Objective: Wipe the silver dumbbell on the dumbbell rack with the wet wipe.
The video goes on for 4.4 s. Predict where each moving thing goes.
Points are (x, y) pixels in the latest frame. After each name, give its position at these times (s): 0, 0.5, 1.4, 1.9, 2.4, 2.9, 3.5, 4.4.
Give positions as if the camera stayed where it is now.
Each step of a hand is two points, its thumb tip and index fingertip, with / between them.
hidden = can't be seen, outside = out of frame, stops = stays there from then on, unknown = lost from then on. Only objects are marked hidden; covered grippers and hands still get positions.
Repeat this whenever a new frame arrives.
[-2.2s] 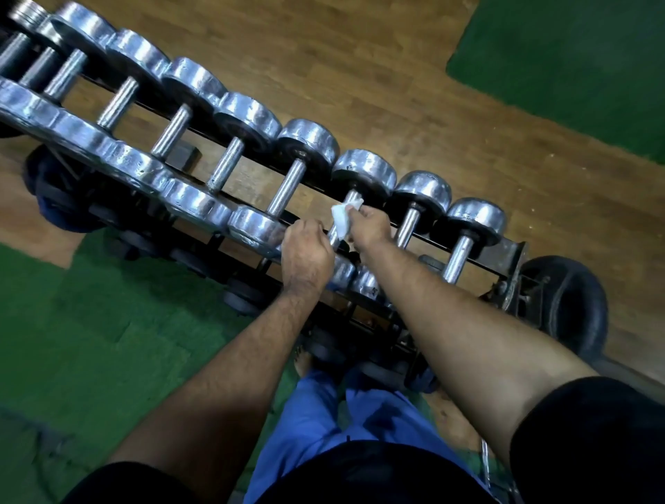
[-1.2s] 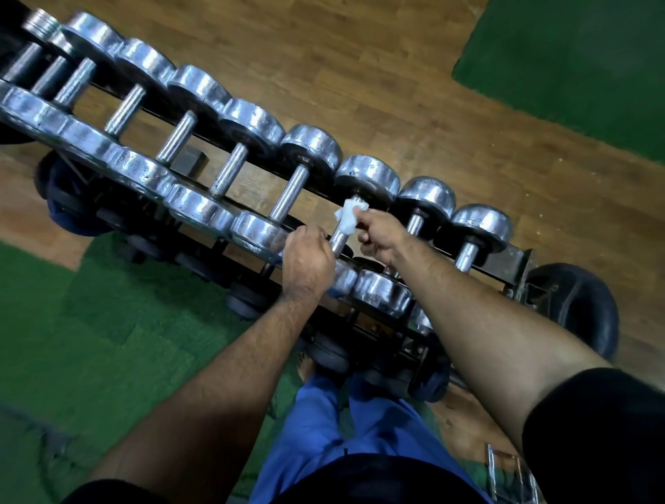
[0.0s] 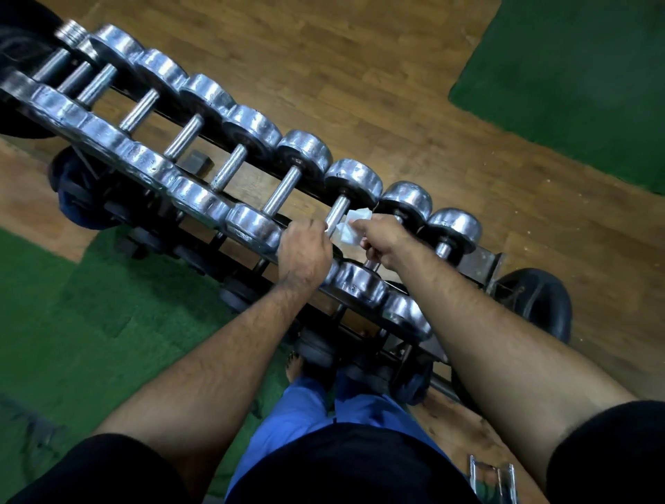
white wet wipe: (354, 225) (372, 252) (386, 236) (397, 236) (382, 244) (402, 234) (395, 231) (374, 255)
left hand: (322, 232)/(321, 231) (373, 267)/(361, 269) (373, 270)/(370, 265) (374, 270)/(370, 265) (375, 268)/(372, 263) (377, 262)/(373, 261) (374, 263)/(371, 263) (373, 278)/(358, 260)
right hand: (351, 224)/(354, 227) (385, 271)/(362, 254) (398, 246)/(380, 231) (401, 251)/(380, 236) (391, 261)/(369, 245) (411, 232)/(406, 235) (395, 225)/(394, 231) (376, 241)/(379, 250)

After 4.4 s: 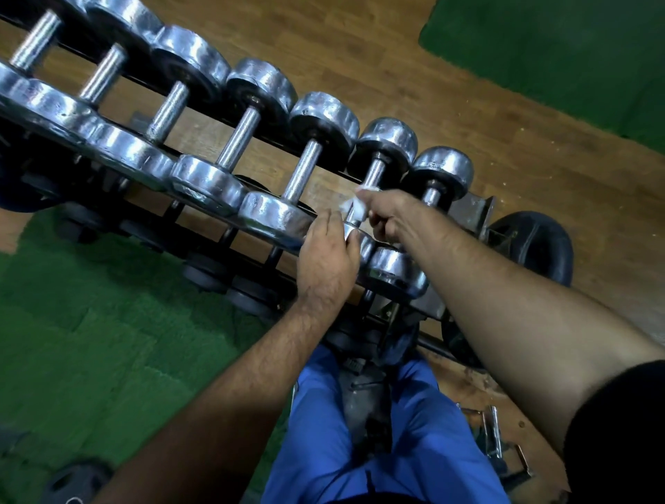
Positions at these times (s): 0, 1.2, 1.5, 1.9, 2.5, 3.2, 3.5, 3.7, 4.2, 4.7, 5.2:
white wet wipe: (354, 209) (387, 189) (399, 201) (410, 239) (421, 234) (413, 229) (435, 212) (428, 208) (439, 215) (420, 233) (410, 238)
left hand: (355, 233)/(336, 215) (354, 221)/(354, 217) (373, 244)/(373, 228) (409, 260)/(399, 254) (420, 252)/(408, 249) (404, 248)/(395, 230) (409, 249)/(403, 235) (410, 249)/(405, 237) (417, 247)/(408, 239) (415, 242)/(406, 242) (415, 253)/(397, 254)
right hand: (355, 192)/(360, 201) (379, 182)/(380, 187) (401, 207)/(395, 199) (425, 261)/(397, 244) (433, 255)/(402, 243) (424, 242)/(407, 226) (429, 235)/(412, 217) (432, 232)/(415, 211) (450, 215)/(438, 211) (417, 231)/(417, 246) (414, 222)/(418, 232)

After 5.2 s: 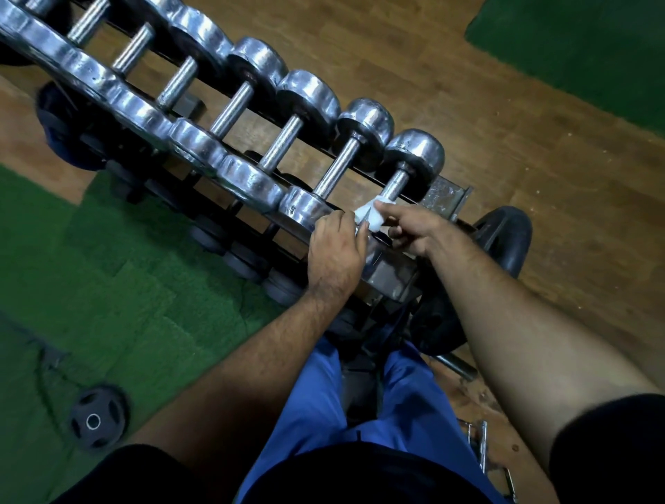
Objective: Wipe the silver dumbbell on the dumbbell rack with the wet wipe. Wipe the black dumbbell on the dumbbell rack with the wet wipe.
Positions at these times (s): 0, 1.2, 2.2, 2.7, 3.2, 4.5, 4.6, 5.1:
white wet wipe: (370, 214) (393, 188) (390, 273) (357, 287) (346, 274) hidden hidden (352, 273)
left hand: (362, 225)/(350, 226) (362, 224)/(361, 222) (323, 278)/(324, 253) (327, 309)/(324, 295) (336, 297)/(330, 296) stops
right hand: (376, 199)/(377, 209) (391, 179)/(389, 187) (389, 276)/(387, 275) (359, 297)/(361, 288) (352, 285)/(348, 276) (343, 286)/(347, 283) (342, 286)/(345, 284) (337, 286)/(346, 285)

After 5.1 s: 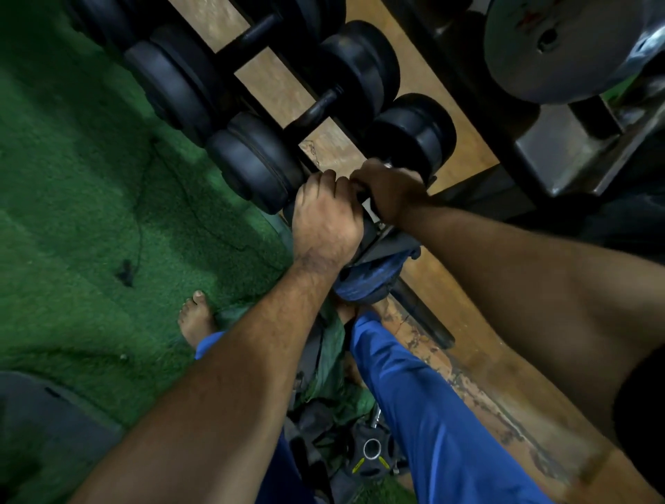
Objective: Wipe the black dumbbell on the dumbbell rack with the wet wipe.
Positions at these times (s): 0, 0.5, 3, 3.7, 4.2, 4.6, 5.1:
white wet wipe: (384, 166) (388, 182) (367, 191) (300, 130) (288, 131) (285, 125) (293, 120)
left hand: (350, 198)/(338, 192) (348, 192)/(338, 193) (354, 175)/(348, 181) (271, 145)/(259, 120) (270, 133)/(249, 117) stops
right hand: (355, 181)/(361, 187) (372, 188)/(382, 173) (365, 184)/(361, 203) (305, 136)/(301, 122) (300, 120)/(295, 116) (285, 143)/(276, 132) (268, 124)/(270, 130)

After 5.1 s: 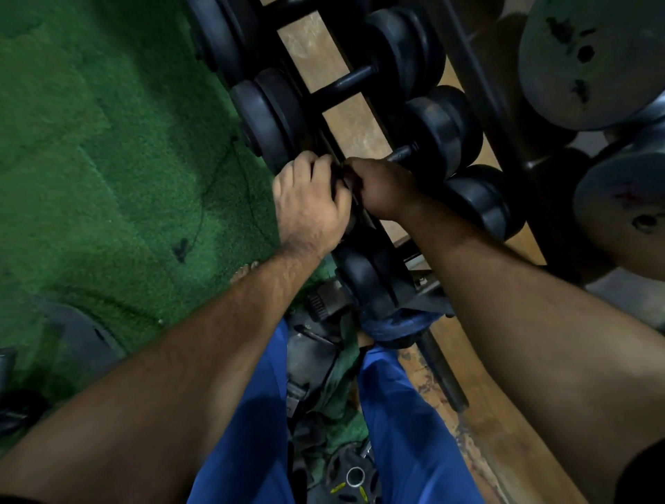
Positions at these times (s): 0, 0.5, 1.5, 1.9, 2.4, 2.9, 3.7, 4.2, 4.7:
white wet wipe: (363, 170) (372, 168) (369, 167) (367, 165) (366, 161) (399, 166) (389, 161) (365, 181) (377, 168)
left hand: (339, 185)/(324, 164) (341, 183)/(325, 167) (354, 174)/(344, 173) (342, 171)/(332, 164) (332, 177)/(329, 160) (350, 169)/(354, 155) (351, 174)/(343, 175) (343, 173)/(341, 165) (340, 175)/(340, 169)
right hand: (339, 173)/(339, 173) (358, 186)/(362, 175) (374, 168)/(374, 165) (355, 175)/(359, 175) (363, 174)/(357, 165) (397, 170)/(400, 164) (394, 152)/(384, 163) (361, 180)/(361, 182) (362, 159)/(369, 175)

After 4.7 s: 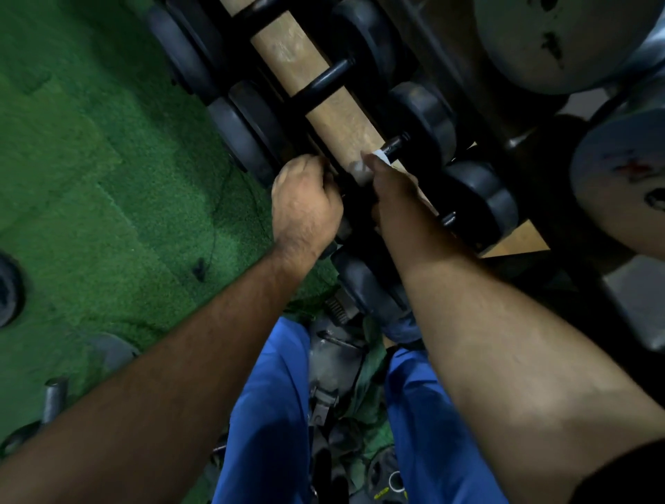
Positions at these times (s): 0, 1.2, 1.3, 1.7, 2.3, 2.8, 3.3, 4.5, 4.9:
white wet wipe: (369, 165) (333, 110) (327, 102) (299, 77) (288, 95) (285, 107) (280, 106) (307, 64) (329, 68)
left hand: (325, 180)/(325, 173) (285, 118)/(289, 102) (272, 107)/(275, 96) (259, 99)/(256, 92) (261, 105)/(253, 86) (265, 107)/(248, 76) (265, 96)/(251, 78) (273, 88)/(269, 95) (270, 88)/(270, 99)
right hand: (351, 158)/(362, 173) (335, 115)/(325, 115) (327, 101)/(323, 109) (289, 106)/(288, 94) (295, 90)/(291, 91) (282, 108)/(280, 100) (286, 102)/(278, 93) (307, 97)/(302, 78) (325, 90)/(329, 68)

